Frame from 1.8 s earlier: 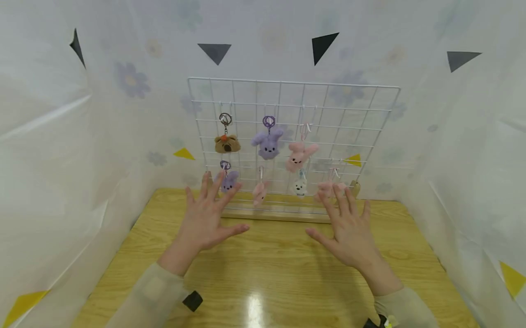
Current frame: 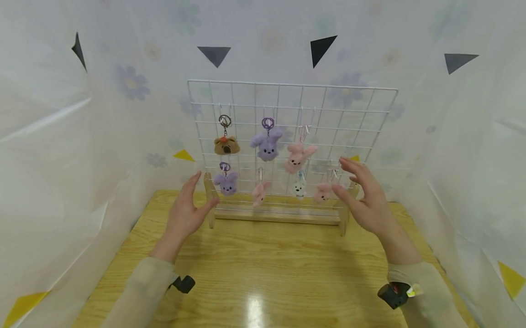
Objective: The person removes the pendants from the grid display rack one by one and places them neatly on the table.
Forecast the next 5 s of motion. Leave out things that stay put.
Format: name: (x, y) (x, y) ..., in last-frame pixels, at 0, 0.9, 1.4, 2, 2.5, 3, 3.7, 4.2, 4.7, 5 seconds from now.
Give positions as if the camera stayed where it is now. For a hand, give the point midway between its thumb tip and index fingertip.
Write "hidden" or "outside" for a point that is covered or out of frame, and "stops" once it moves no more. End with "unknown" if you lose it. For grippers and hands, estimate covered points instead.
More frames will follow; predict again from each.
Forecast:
pink plush bunny keychain: (298, 159) (298, 159) (298, 159) (298, 159) (298, 159) (294, 157) (287, 156) (288, 156) (290, 158) (298, 160)
right hand: (339, 175) (330, 159) (330, 151) (328, 145) (319, 139) (311, 137) (305, 136) stops

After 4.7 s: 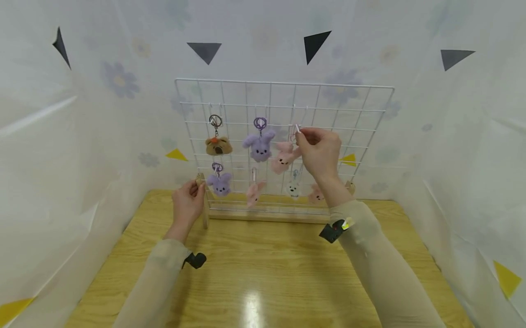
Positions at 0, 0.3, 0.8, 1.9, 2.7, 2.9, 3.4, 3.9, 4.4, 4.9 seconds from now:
pink plush bunny keychain: (284, 159) (291, 161) (295, 161) (299, 167) (305, 174) (308, 176) (315, 188) (320, 197) (322, 215) (325, 228)
right hand: (301, 132) (301, 133) (304, 129) (305, 132) (315, 141) (319, 145) (325, 160) (330, 175) (331, 194) (335, 211)

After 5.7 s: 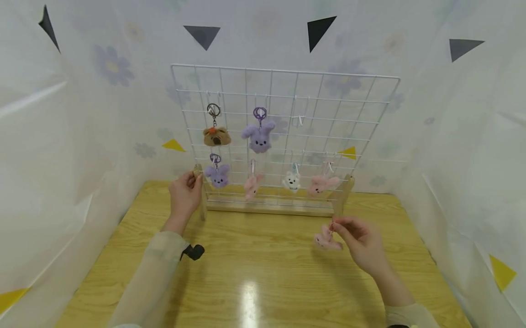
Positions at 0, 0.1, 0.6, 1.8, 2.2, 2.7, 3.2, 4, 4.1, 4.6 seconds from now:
pink plush bunny keychain: (325, 239) (326, 241) (323, 258) (316, 250) (315, 248) stops
right hand: (336, 228) (336, 231) (334, 245) (318, 223) (314, 222) (313, 222) (312, 220) (300, 212) (298, 210) (289, 190)

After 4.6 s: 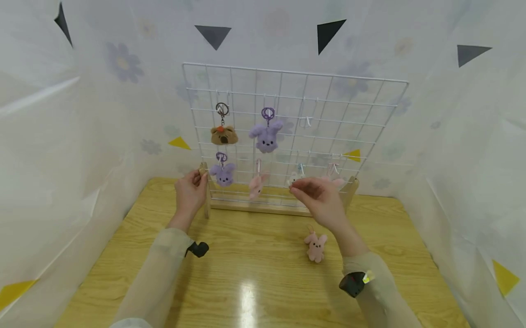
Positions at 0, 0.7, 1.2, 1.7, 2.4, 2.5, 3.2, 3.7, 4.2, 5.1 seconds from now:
large purple plush bunny keychain: (266, 138) (266, 138) (266, 138) (263, 139) (253, 135) (251, 134) (260, 139) (263, 143) stops
right hand: (294, 190) (281, 154) (277, 133) (275, 119) (270, 120) stops

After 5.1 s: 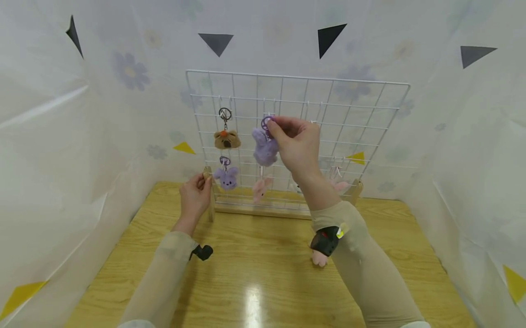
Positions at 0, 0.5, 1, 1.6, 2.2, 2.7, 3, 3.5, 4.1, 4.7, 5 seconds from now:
large purple plush bunny keychain: (265, 149) (265, 160) (267, 175) (270, 193) (273, 207) (275, 219) (277, 224) (281, 235) (282, 244) (281, 255) (281, 259)
right hand: (270, 123) (269, 134) (272, 152) (275, 173) (279, 191) (281, 205) (282, 211) (285, 222) (286, 233) (284, 243) (284, 246)

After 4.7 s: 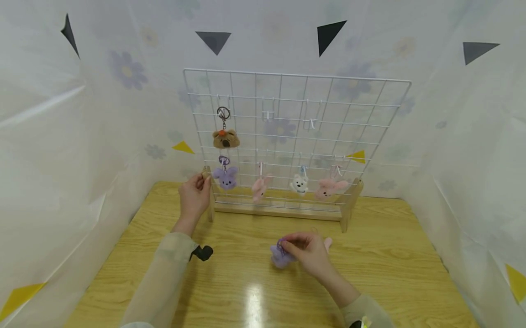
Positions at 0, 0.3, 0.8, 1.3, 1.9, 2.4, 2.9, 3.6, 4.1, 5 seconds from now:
right hand: (284, 243) (284, 246) (286, 237) (282, 232) (282, 228) (284, 227) (290, 223) (281, 211) (273, 197) (257, 171)

